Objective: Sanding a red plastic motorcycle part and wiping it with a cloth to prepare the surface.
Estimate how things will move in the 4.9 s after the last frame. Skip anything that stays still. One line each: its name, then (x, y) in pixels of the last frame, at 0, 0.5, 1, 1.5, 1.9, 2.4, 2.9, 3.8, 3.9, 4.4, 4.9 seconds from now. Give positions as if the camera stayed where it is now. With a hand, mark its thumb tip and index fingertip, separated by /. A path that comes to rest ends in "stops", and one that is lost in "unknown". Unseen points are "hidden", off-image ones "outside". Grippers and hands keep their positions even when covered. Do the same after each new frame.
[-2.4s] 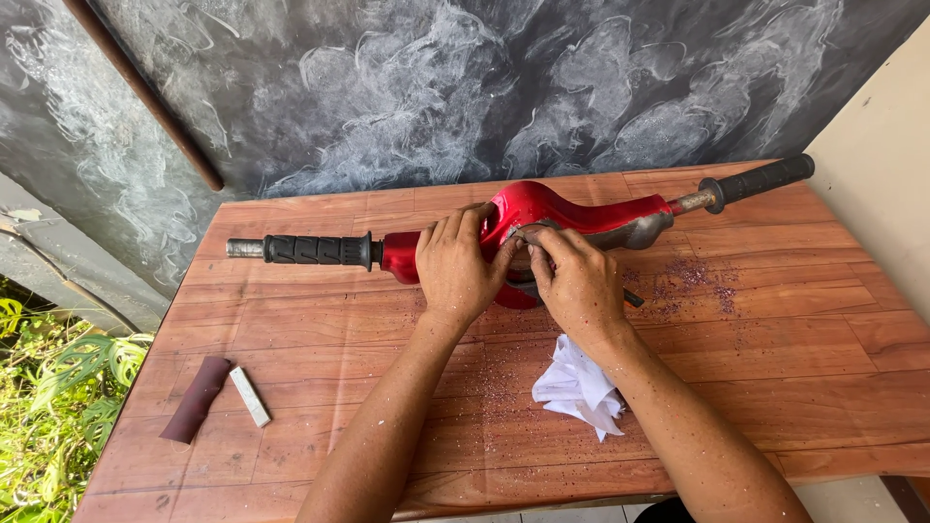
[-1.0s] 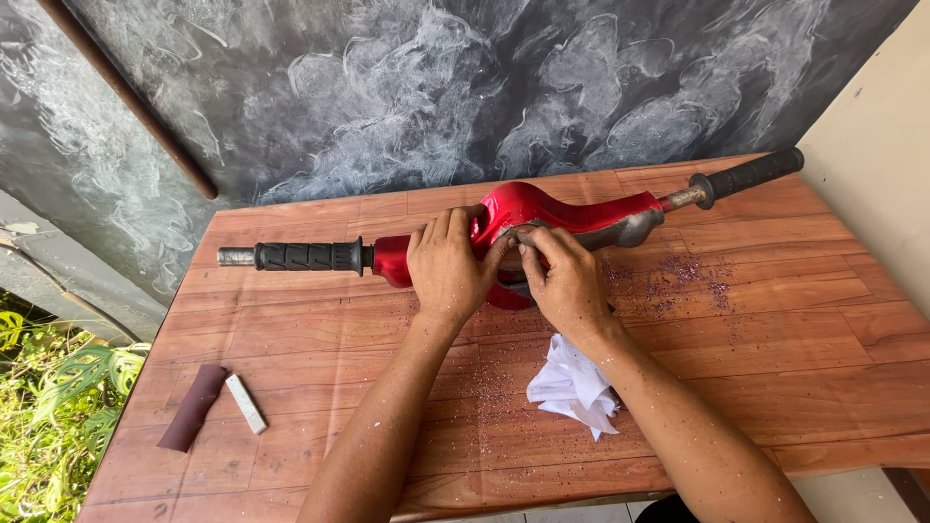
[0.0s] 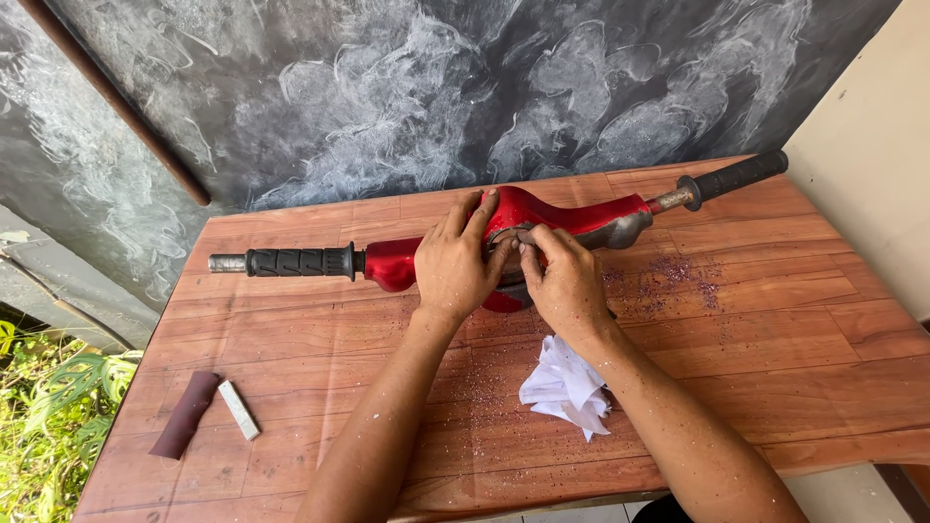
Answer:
orange and black utility knife: (564, 273) (566, 272) (567, 272) (578, 265) (588, 258) (587, 259) (582, 265) (585, 259) (589, 253) (580, 265) (586, 253)
right hand: (527, 245)/(524, 244) (526, 246)/(524, 245) (533, 244)/(531, 243) (540, 242)/(536, 234) (543, 245)/(537, 239) (545, 246)/(543, 243) (544, 241)/(536, 236) stops

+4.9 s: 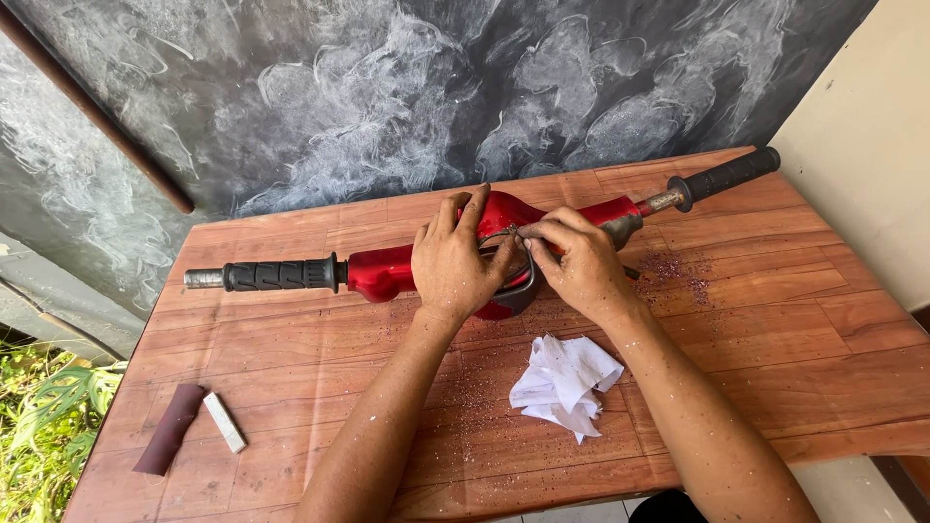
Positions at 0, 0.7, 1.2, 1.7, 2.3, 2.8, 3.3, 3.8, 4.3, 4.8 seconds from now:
left hand: (510, 243)/(484, 189) (508, 247)/(481, 188) (509, 241)/(484, 193) (509, 224)/(479, 193) (506, 252)/(480, 191) (509, 244)/(487, 190) stops
right hand: (529, 238)/(523, 234) (528, 243)/(522, 237) (526, 237)/(518, 231) (556, 238)/(544, 214) (536, 246)/(527, 234) stops

